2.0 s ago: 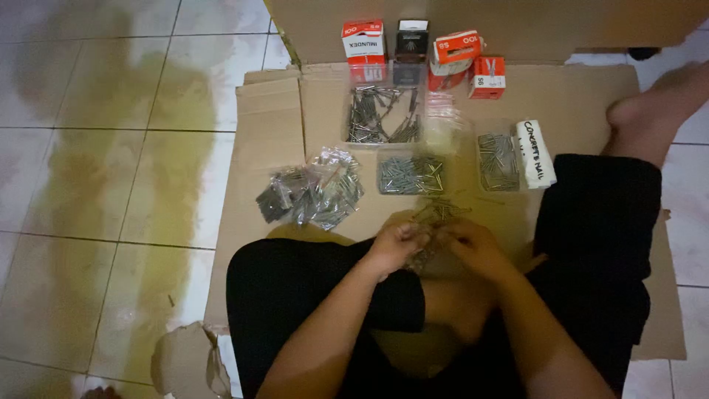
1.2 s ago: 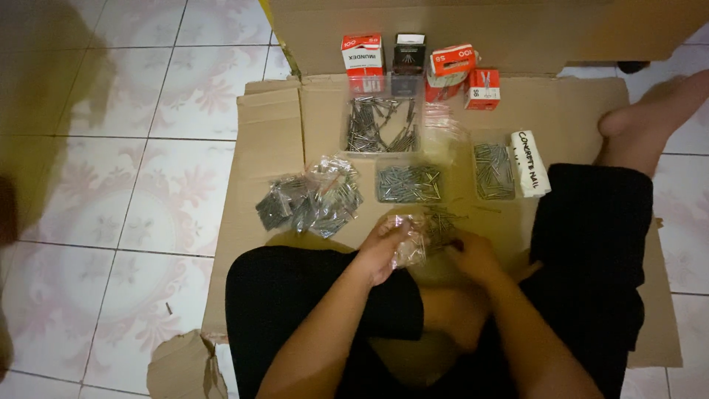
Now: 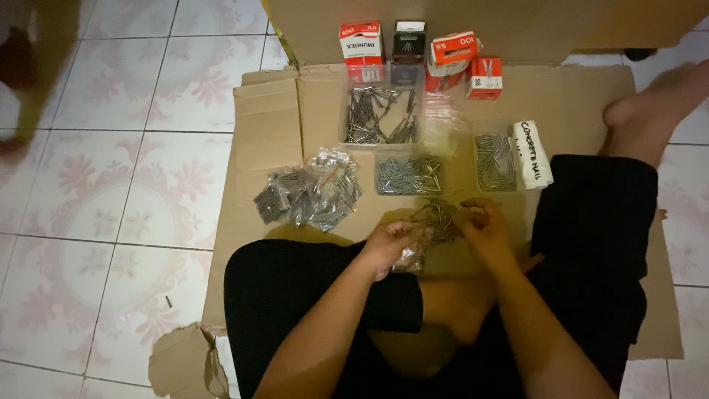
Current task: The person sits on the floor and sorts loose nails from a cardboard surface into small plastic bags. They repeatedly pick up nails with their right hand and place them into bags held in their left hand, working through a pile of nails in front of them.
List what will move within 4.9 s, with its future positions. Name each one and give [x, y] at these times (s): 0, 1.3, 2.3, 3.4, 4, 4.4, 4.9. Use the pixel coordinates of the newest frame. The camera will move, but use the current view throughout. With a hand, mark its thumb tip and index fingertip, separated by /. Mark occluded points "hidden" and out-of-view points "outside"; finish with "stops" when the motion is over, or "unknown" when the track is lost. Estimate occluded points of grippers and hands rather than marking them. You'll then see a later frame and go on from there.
thin metal nail: [461, 214] [434, 230] hidden hidden hidden hidden hidden
left hand: [424, 233]/[423, 230] [432, 243]/[431, 237] [420, 234]/[420, 226] [415, 229]/[419, 227] [412, 223]/[417, 222] [418, 231]/[422, 226] [422, 229]/[421, 225]
right hand: [454, 217]/[462, 204] [431, 236]/[432, 228] [451, 236]/[455, 224] [455, 238]/[462, 226] [440, 266]/[448, 265] [453, 238]/[455, 233] [461, 218]/[467, 208]

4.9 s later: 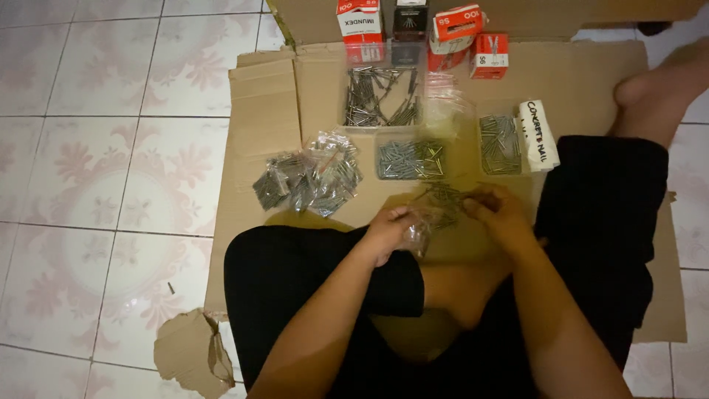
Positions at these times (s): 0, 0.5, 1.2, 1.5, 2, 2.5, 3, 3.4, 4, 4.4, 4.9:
thin metal nail: hidden hidden hidden hidden hidden hidden [455, 195] [450, 201] [446, 207] [439, 213] hidden
left hand: [424, 214]/[423, 211] [426, 221]/[429, 219] [423, 214]/[425, 214] [423, 220]/[424, 215] [418, 214]/[420, 214] [424, 217]/[426, 216] [424, 220]/[428, 222] [433, 224]/[432, 226] [430, 224]/[429, 224] stops
right hand: [464, 203]/[470, 192] [455, 206]/[466, 194] [459, 207]/[464, 194] [454, 226]/[461, 215] [473, 219]/[472, 215] [469, 205]/[471, 178] [450, 197]/[457, 191] [453, 201]/[461, 192] [444, 212]/[450, 202] [434, 215]/[438, 210] [451, 195]/[457, 192]

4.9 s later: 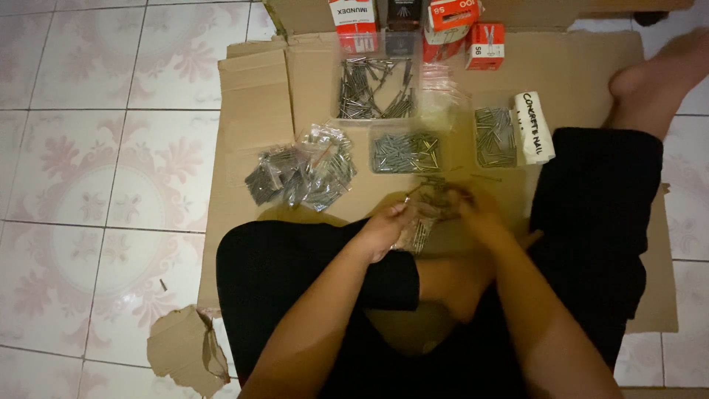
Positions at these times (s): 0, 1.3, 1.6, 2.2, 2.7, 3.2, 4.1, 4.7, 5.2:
thin metal nail: hidden hidden hidden hidden [447, 192] [443, 197] [428, 206] hidden hidden
left hand: [417, 211]/[419, 217] [410, 204]/[415, 202] [409, 201]/[409, 202] [422, 207]/[424, 208] [424, 212]/[424, 219] [424, 210]/[427, 218] [416, 203]/[420, 206] [421, 209]/[427, 209] [428, 226]/[428, 206]
right hand: [445, 189]/[451, 186] [466, 211]/[462, 207] [458, 207]/[461, 207] [455, 199]/[468, 171] [446, 193]/[456, 183] [451, 196]/[458, 185] [428, 213]/[427, 208] [425, 212]/[427, 209] [449, 219]/[448, 205]

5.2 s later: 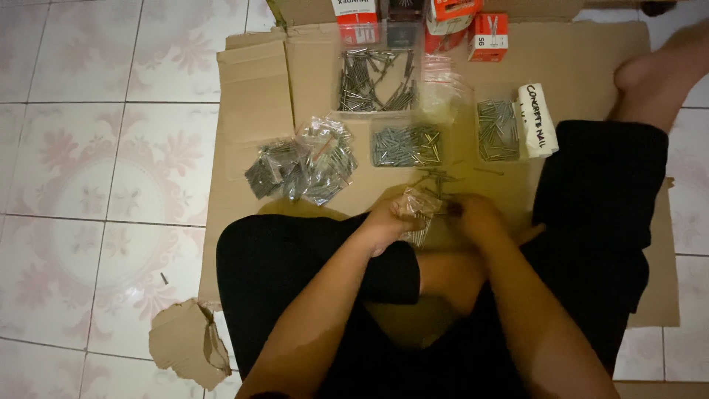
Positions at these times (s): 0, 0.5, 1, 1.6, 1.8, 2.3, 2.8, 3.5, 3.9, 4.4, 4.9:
thin metal nail: hidden [460, 182] [455, 183] [440, 193] [433, 198] hidden hidden hidden hidden hidden hidden
thin metal nail: hidden hidden hidden hidden hidden hidden hidden [459, 190] [454, 191] [448, 192] [442, 196]
left hand: [430, 221]/[430, 200] [421, 203]/[425, 201] [421, 206]/[426, 208] [428, 203]/[431, 210] [424, 206]/[428, 211] [428, 222]/[433, 211] [422, 227]/[430, 202] [433, 221]/[437, 206] [423, 202]/[421, 204] [425, 200]/[428, 212] [428, 198]/[430, 212]
right hand: [450, 214]/[450, 199] [460, 191]/[466, 178] [457, 187]/[464, 178] [432, 200]/[438, 188] [432, 199]/[435, 195] [444, 185]/[446, 185] [448, 213]/[450, 202] [459, 205]/[462, 181] [461, 187]/[466, 171] [454, 184]/[460, 176] [444, 193]/[448, 185]

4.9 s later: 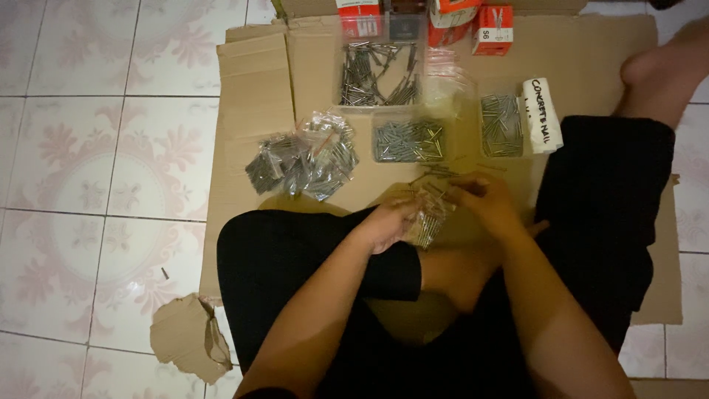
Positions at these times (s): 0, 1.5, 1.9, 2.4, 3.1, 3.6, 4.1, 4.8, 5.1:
thin metal nail: hidden hidden hidden hidden [455, 180] [436, 190] hidden hidden hidden
left hand: [429, 195]/[432, 209] [428, 217]/[431, 201] [428, 209]/[431, 200] [414, 199]/[417, 206] [422, 202]/[423, 202] [423, 201]/[429, 211] [426, 201]/[432, 207] [417, 213]/[422, 196] [415, 199]/[423, 201]
right hand: [446, 190]/[450, 181] [449, 207]/[447, 193] [451, 203]/[460, 190] [436, 196]/[441, 191] [455, 186]/[461, 172] [430, 195]/[434, 184] [445, 191]/[443, 202] [446, 205]/[444, 196] [465, 178]/[473, 168]

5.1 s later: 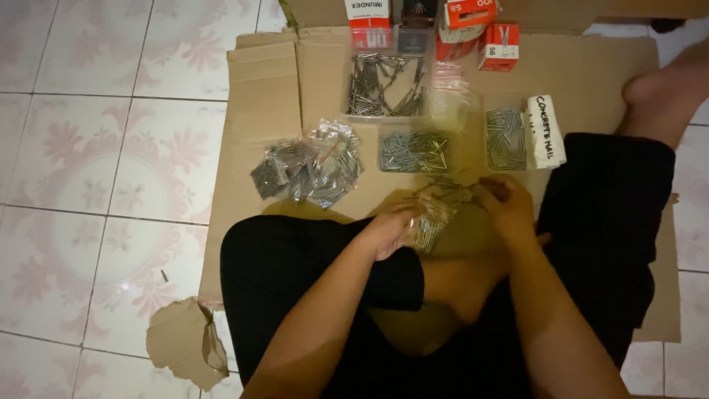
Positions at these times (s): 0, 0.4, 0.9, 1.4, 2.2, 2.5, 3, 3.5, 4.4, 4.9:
small clear plastic bag of nails: [429, 225] [431, 229] [428, 231] [423, 222] [418, 216] [424, 223] [427, 232] [427, 237] [417, 215] [426, 224]
thin metal nail: [469, 187] [454, 197] [438, 206] hidden hidden hidden hidden hidden hidden hidden
thin metal nail: hidden hidden hidden hidden hidden [462, 198] [452, 201] [444, 205] hidden hidden
left hand: [421, 208]/[428, 211] [431, 211]/[434, 220] [435, 208]/[438, 221] [437, 230]/[442, 207] [428, 217]/[431, 203] [438, 201]/[436, 205] [431, 211]/[435, 218] [427, 215]/[429, 221] [422, 213]/[426, 204] [424, 199]/[428, 210]
right hand: [470, 189]/[478, 180] [451, 196]/[459, 191] [443, 204]/[441, 202] [451, 211]/[455, 199] [465, 205]/[463, 192] [453, 200]/[461, 193] [455, 202]/[461, 186] [442, 207]/[450, 197] [450, 227]/[434, 215] [455, 204]/[461, 183]

